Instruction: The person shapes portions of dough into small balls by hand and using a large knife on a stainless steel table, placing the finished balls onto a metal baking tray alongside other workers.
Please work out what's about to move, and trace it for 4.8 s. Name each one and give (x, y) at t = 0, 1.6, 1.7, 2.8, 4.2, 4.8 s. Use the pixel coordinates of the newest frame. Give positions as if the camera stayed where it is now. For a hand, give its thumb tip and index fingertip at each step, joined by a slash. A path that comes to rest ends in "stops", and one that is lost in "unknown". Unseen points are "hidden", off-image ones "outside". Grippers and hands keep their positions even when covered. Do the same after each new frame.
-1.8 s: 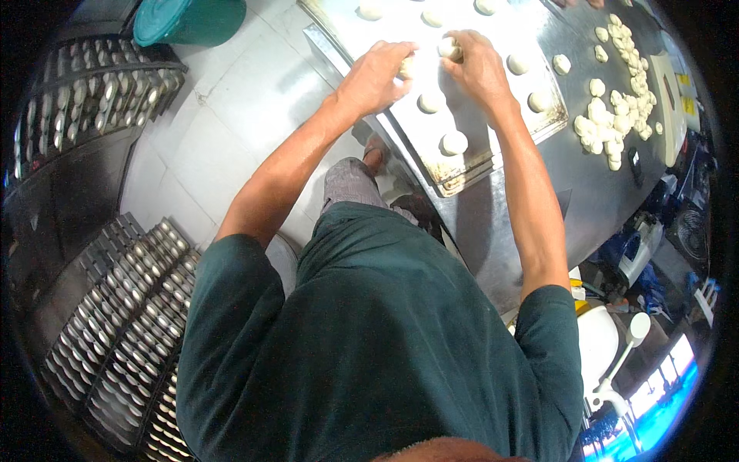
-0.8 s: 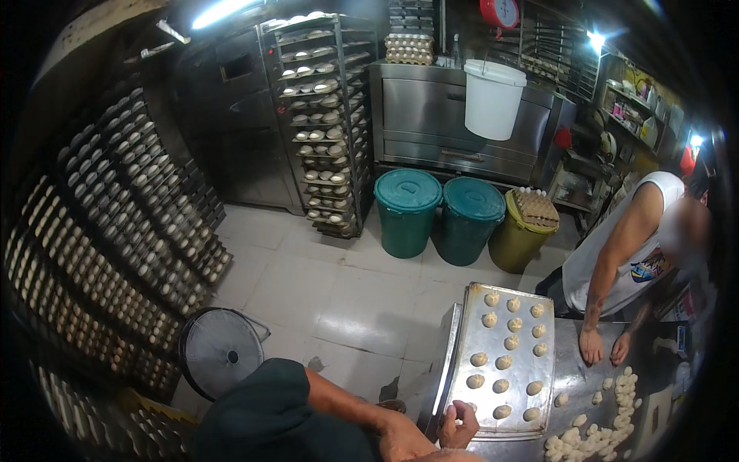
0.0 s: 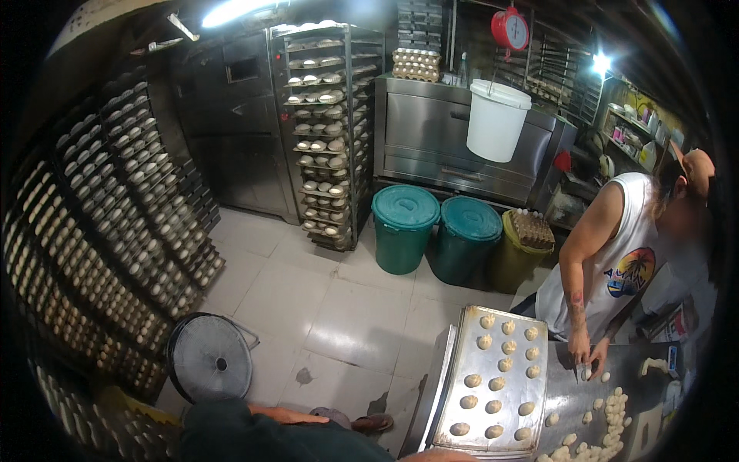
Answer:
left hand: (348, 428)/(343, 430) outside outside outside outside outside

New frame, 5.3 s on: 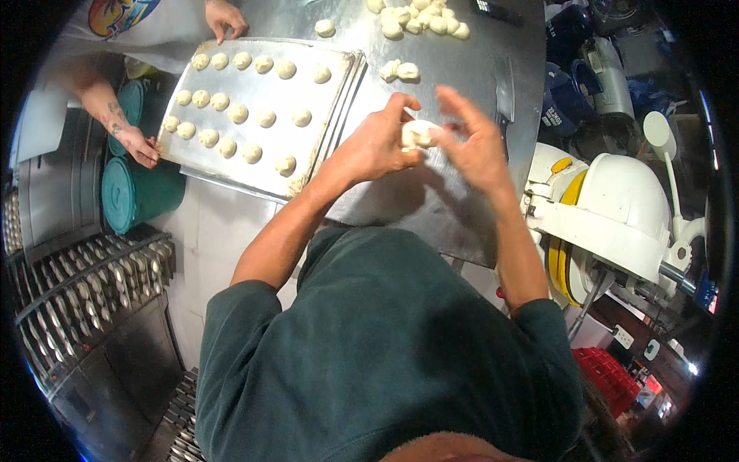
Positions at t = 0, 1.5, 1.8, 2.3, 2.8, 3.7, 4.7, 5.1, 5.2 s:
dough ball: (427, 134) (378, 133) (454, 223) hidden hidden (445, 158) hidden hidden hidden
left hand: (410, 153)/(407, 119) (385, 187)/(379, 176) (380, 182)/(384, 171) (379, 186)/(386, 172) (388, 181)/(390, 163) (404, 156)/(407, 140) (392, 156)/(398, 140) (390, 175)/(392, 154) (387, 167)/(391, 145)
right hand: (443, 125)/(449, 100) (379, 130)/(376, 114) (458, 209)/(457, 200) (445, 217)/(445, 210) (442, 198)/(441, 191) (445, 164)/(445, 161) (453, 186)/(451, 180) (447, 204)/(444, 198) (452, 197)/(450, 189)

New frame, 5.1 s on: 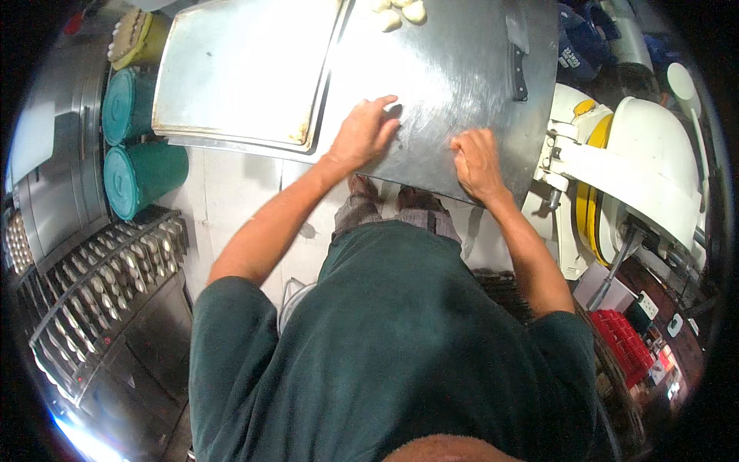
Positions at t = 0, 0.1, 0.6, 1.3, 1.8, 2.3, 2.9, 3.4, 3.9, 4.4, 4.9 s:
large black-handled knife: (516, 50) (516, 50) (516, 50) (516, 50) (516, 50) (516, 50) (524, 42) (404, 120) (402, 118) (415, 141) (421, 140)
dough ball: hidden hidden hidden hidden (469, 141) (471, 123) (462, 120) stops
left hand: (393, 115)/(393, 91) (389, 106)/(391, 82) (389, 109)/(392, 86) (382, 91)/(385, 75) (369, 103)/(373, 84) (387, 97)/(393, 76) (393, 121)/(378, 84) (391, 114)/(378, 95) (394, 115)/(382, 93) (396, 120)/(383, 101) (401, 125)/(385, 96)
right hand: (460, 146)/(457, 138) (466, 137)/(463, 128) (466, 150)/(464, 143) (471, 120)/(469, 113) (461, 129)/(461, 121) (463, 118)/(464, 111) (508, 71)/(519, 74) (430, 166)/(439, 156) (430, 159)/(441, 151) (443, 183)/(452, 173) (449, 185)/(458, 177)

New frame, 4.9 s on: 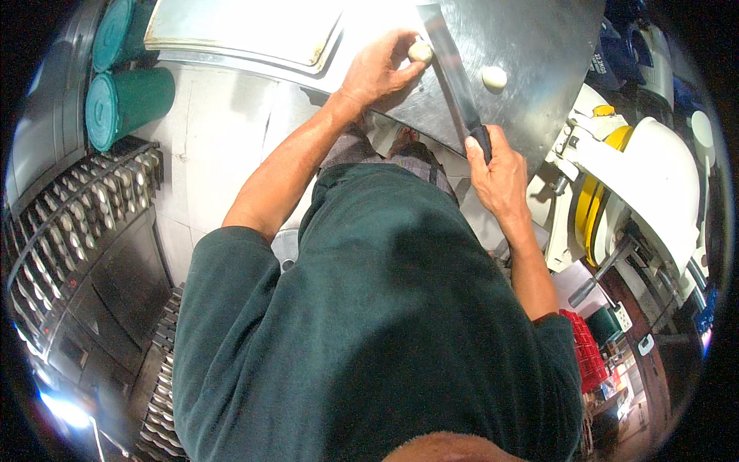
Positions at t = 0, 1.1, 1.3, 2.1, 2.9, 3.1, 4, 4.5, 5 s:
large black-handled knife: (455, 81) (521, 120) (518, 108) (517, 119) (517, 126) (521, 109) (487, 28) (504, 30) (530, 54)
dough ball: (420, 52) (419, 63) (419, 63) (419, 63) (419, 63) (419, 63) (298, 26) stops
dough ball: (494, 79) (491, 78) (490, 78) (487, 81) (486, 85) (488, 85) outside outside outside
dough ball: outside outside outside outside outside outside outside outside (443, 14)
dough ball: outside outside outside outside outside outside outside outside (467, 42)
left hand: (427, 67)/(415, 35) (489, 88)/(488, 66) (487, 87)/(486, 66) (486, 91)/(483, 67) (484, 96)/(482, 71) (486, 97)/(488, 66) (308, 33)/(293, 6) outside (463, 23)/(450, 13)
right hand: (468, 139)/(477, 133) (514, 159)/(522, 154) (511, 141)/(517, 139) (506, 148)/(512, 147) (505, 157)/(511, 154) (512, 136)/(518, 129) (355, 5)/outside (501, 59)/(526, 46) (480, 64)/(501, 44)

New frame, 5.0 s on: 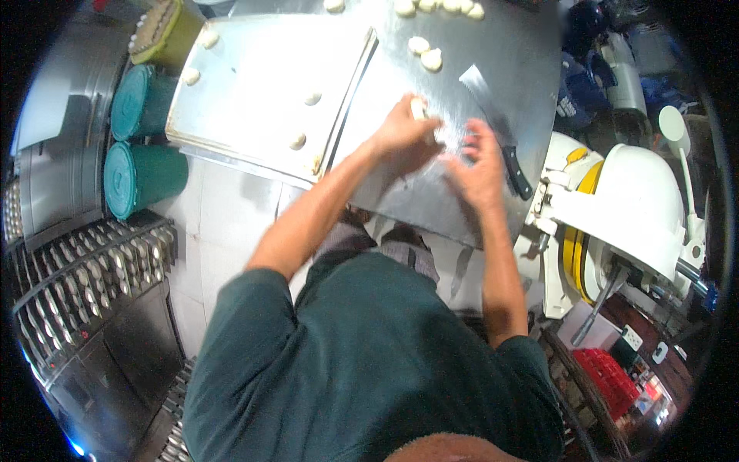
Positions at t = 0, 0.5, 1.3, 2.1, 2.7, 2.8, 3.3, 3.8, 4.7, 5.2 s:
dough ball: (418, 110) hidden hidden hidden hidden hidden hidden hidden hidden (414, 148)
dough ball: (440, 134) hidden hidden hidden hidden hidden hidden hidden hidden (469, 171)
left hand: (435, 116)/(424, 106) (397, 136)/(392, 131) (393, 162)/(393, 148) (428, 143)/(430, 131) (407, 158)/(409, 145) (403, 161)/(406, 148) (395, 162)/(406, 140) (398, 156)/(405, 132) (424, 150)/(434, 126) (417, 160)/(426, 118)
right hand: (453, 153)/(468, 130) (460, 160)/(459, 152) (451, 204)/(450, 199) (454, 154)/(453, 147) (449, 186)/(446, 182) (452, 191)/(450, 187) (456, 195)/(453, 188) (459, 188)/(458, 183) (444, 162)/(444, 157) (498, 155)/(511, 136)

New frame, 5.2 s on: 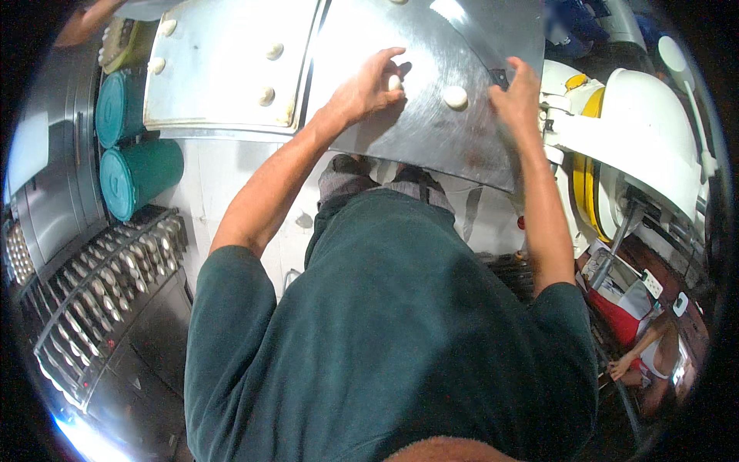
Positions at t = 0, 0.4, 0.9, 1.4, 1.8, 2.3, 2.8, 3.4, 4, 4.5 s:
large black-handled knife: (479, 49) (450, 89) (415, 106) (426, 107) (413, 111) (420, 119) (423, 107) (469, 107) (481, 137) (491, 141)
dough ball: (395, 83) (392, 86) (392, 88) (394, 89) (393, 93) (394, 94) (394, 94) (391, 100) stops
left hand: (399, 94)/(401, 50) (396, 98)/(380, 75) (398, 95)/(387, 76) (400, 101)/(385, 74) (399, 104)/(387, 82) (400, 106)/(386, 82) (406, 107)/(393, 81) (454, 107)/(449, 86) (451, 113)/(446, 94) (453, 117)/(446, 90)
right hand: (489, 81)/(501, 60) (453, 129)/(466, 119) (434, 150)/(444, 144) (447, 156)/(456, 150) (434, 154)/(444, 149) (443, 167)/(454, 161) (448, 154)/(458, 149) (477, 142)/(485, 137) (483, 179)/(491, 173) (491, 185)/(498, 181)

